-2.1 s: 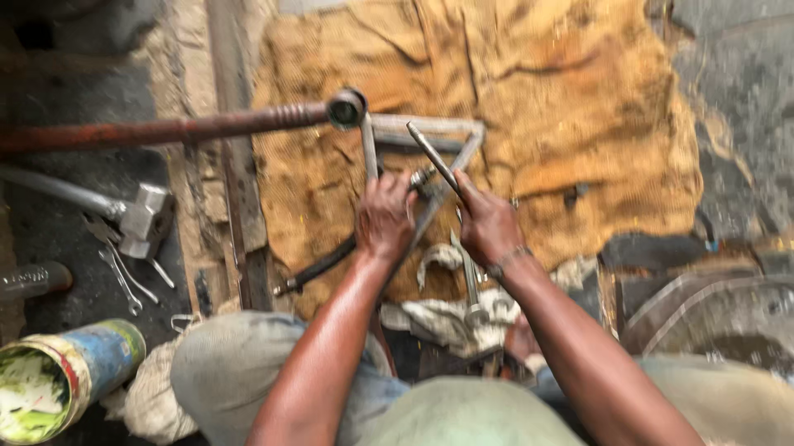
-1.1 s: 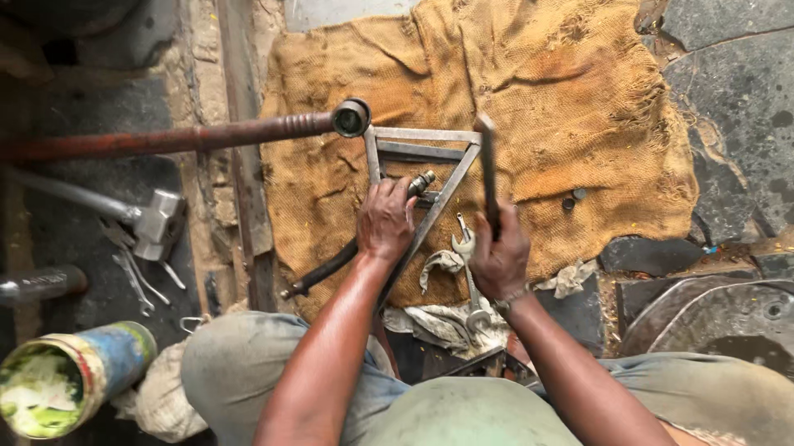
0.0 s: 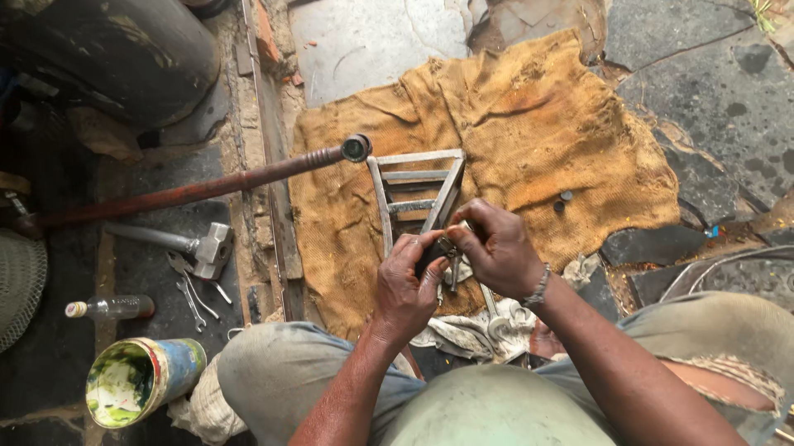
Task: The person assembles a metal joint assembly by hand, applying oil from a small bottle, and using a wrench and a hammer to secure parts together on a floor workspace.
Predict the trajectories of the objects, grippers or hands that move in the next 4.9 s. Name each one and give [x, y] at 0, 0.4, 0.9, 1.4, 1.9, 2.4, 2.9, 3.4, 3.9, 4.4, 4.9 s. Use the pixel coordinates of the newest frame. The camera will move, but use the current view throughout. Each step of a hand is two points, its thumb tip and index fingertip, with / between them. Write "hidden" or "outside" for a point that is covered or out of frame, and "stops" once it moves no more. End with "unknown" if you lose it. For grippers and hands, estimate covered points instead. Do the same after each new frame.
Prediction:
black rubber hose with metal fittings: [428, 255] [450, 291] [460, 338] [383, 320] [398, 330] [395, 322] [393, 322] [394, 327] [407, 324] [431, 316] [432, 314]
left hand: [444, 258]/[441, 234] [476, 315]/[454, 276] [482, 361]/[491, 349] [455, 324]/[453, 320] [454, 298]/[466, 305] [448, 301]/[449, 293] [451, 303]/[448, 298] [451, 311]/[451, 303] [466, 323]/[459, 310] [463, 332]/[457, 315] [469, 330]/[464, 314]
right hand: [453, 227]/[459, 225] [458, 264]/[477, 289] [467, 333]/[499, 327] [498, 351]/[511, 350] [491, 302]/[505, 302] [482, 321]/[495, 306] [480, 317]/[480, 295] [482, 315]/[477, 299] [482, 313]/[475, 304] [474, 312]/[470, 316] [470, 303]/[471, 310]

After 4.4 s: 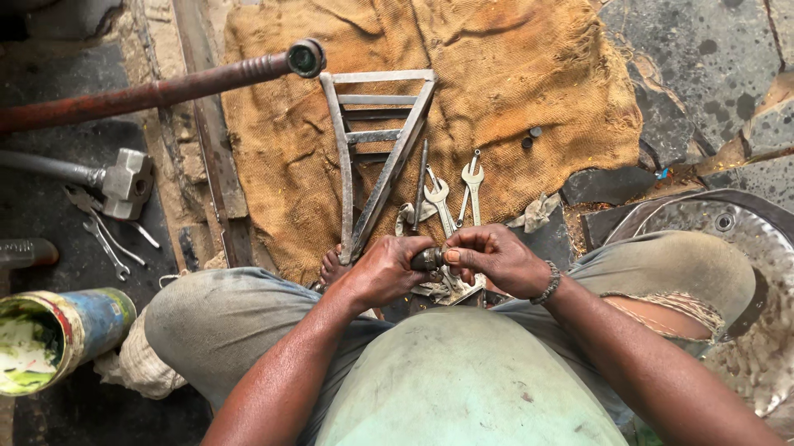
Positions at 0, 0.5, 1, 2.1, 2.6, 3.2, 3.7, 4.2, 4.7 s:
black rubber hose with metal fittings: [403, 263] [405, 260] [401, 251] [316, 189] [366, 188] [397, 223] [423, 218] [471, 204] [499, 195]
small oil bottle: [22, 253] [22, 253] [22, 253] [22, 253] [22, 253] [22, 253] [22, 253] [22, 253] [73, 173]
left hand: [438, 279]/[432, 261] [445, 276]/[439, 259] [443, 258]/[432, 247] [319, 125]/[302, 149] [375, 150]/[365, 142] [431, 210]/[424, 201] [389, 245]/[338, 182] [5, 233]/outside [59, 213]/[29, 186]
right hand: [451, 257]/[445, 261] [447, 248]/[446, 255] [461, 228]/[451, 229] [498, 365]/[497, 371] [568, 331]/[561, 322] [547, 250]/[552, 222] [427, 245]/[426, 232] [460, 229]/[462, 215] [474, 205]/[477, 208]

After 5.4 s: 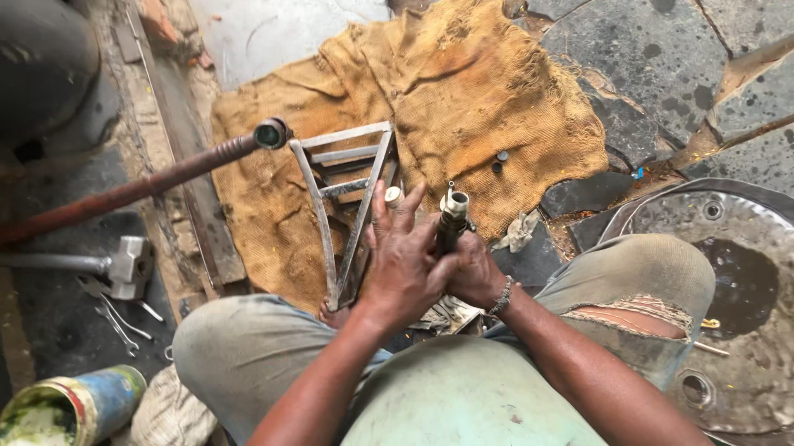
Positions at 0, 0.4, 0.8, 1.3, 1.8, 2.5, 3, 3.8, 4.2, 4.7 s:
black rubber hose with metal fittings: [447, 239] [450, 254] [401, 235] [400, 268] [397, 264] [398, 265] stops
small oil bottle: [392, 211] [432, 188] [503, 188] [476, 179] [487, 162] [487, 159] stops
left hand: [462, 261]/[450, 219] [466, 265]/[455, 231] [422, 221]/[421, 224] [430, 220]/[428, 214] [432, 214]/[428, 212] [434, 212]/[430, 212] [437, 212]/[434, 213] stops
right hand: [420, 262]/[421, 250] [445, 260]/[444, 231] [499, 219]/[529, 186] [479, 197]/[465, 165] [499, 182]/[480, 158] [504, 179]/[483, 157] [503, 176]/[483, 158] [499, 177]/[476, 156] [502, 177]/[478, 156] [507, 176]/[484, 156]

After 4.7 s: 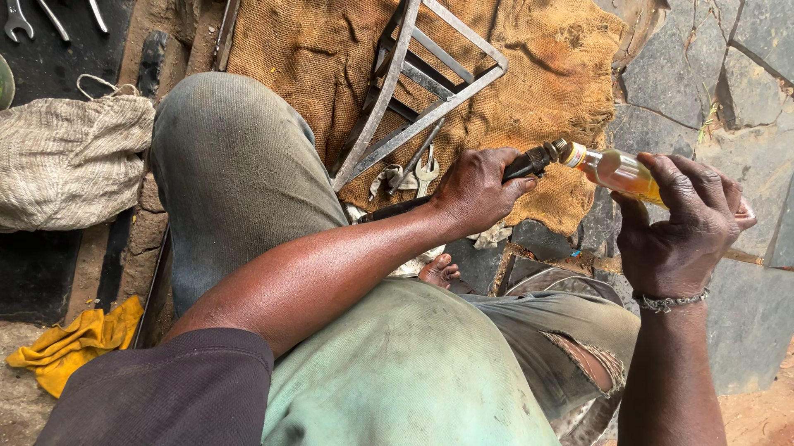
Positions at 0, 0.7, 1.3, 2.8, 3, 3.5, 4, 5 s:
black rubber hose with metal fittings: [443, 196] [443, 197] [445, 197] [449, 197] [465, 193] [473, 185] [485, 165] [493, 156]
small oil bottle: [628, 175] [624, 174] [621, 175] [624, 185] [641, 182] [534, 179] [477, 208] [488, 196]
left hand: [532, 184]/[518, 176] [532, 184]/[518, 178] [532, 185]/[517, 180] [526, 183]/[516, 180] [527, 192]/[521, 179] [512, 192]/[505, 182] [511, 178]/[503, 168] [513, 180]/[504, 172]
right hand: [622, 202]/[643, 174] [621, 205]/[642, 175] [618, 203]/[638, 176] [585, 201]/[630, 173] [586, 208]/[621, 180] [502, 185]/[526, 184] [457, 213]/[476, 212] [526, 213]/[540, 213]

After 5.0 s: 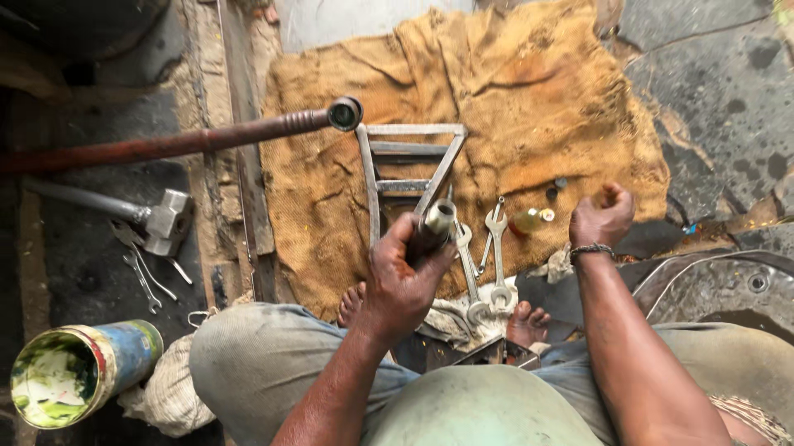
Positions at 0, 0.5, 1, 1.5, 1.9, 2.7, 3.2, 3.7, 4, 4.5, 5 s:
black rubber hose with metal fittings: [422, 242] [416, 292] [379, 277] [383, 287] [390, 267] [387, 268] [224, 309] [191, 320] [220, 297] [305, 242] [371, 259]
metal pliers: [143, 251] [143, 251] [143, 251] [143, 251] [143, 251] [143, 251] [143, 251] [143, 251] [102, 254] [458, 174] [552, 228]
left hand: [451, 249]/[440, 247] [460, 301]/[439, 297] [453, 262]/[446, 274] [455, 279]/[458, 285] [454, 270]/[459, 277] [443, 253]/[441, 244] [246, 266]/[243, 255] [189, 286]/[187, 275] [245, 271]/[238, 264] [355, 226]/[346, 224] [422, 251]/[421, 253]
right hand: [586, 198]/[603, 189] [518, 216]/[505, 208] [482, 304]/[483, 278] [486, 301]/[490, 278] [488, 300]/[494, 293] [467, 236]/[461, 225] [245, 243]/[233, 241] [196, 258]/[179, 269] [128, 241]/[115, 246] [471, 154]/[467, 155] [492, 249]/[485, 229]

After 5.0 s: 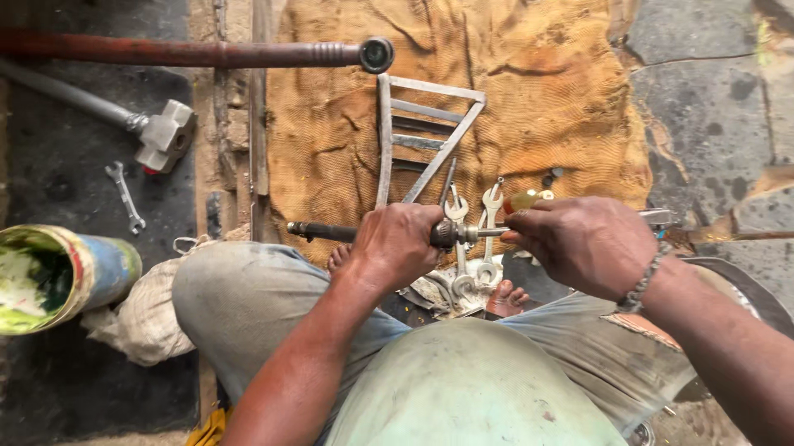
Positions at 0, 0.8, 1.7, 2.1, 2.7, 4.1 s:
black rubber hose with metal fittings: [378, 234] [367, 188] [332, 212] [334, 210] [336, 196] [343, 139]
metal pliers: [577, 225] [472, 257] [415, 258] [406, 267] [407, 274] [463, 284]
left hand: [432, 233]/[430, 234] [386, 181]/[358, 172] [345, 210]/[317, 207] [347, 211]/[323, 202] [348, 195]/[335, 195] [370, 127]/[371, 143]
right hand: [510, 239]/[503, 218] [452, 246]/[453, 253] [390, 259]/[402, 263] [384, 264]/[392, 266] [385, 273]/[391, 272] [426, 238]/[418, 257]

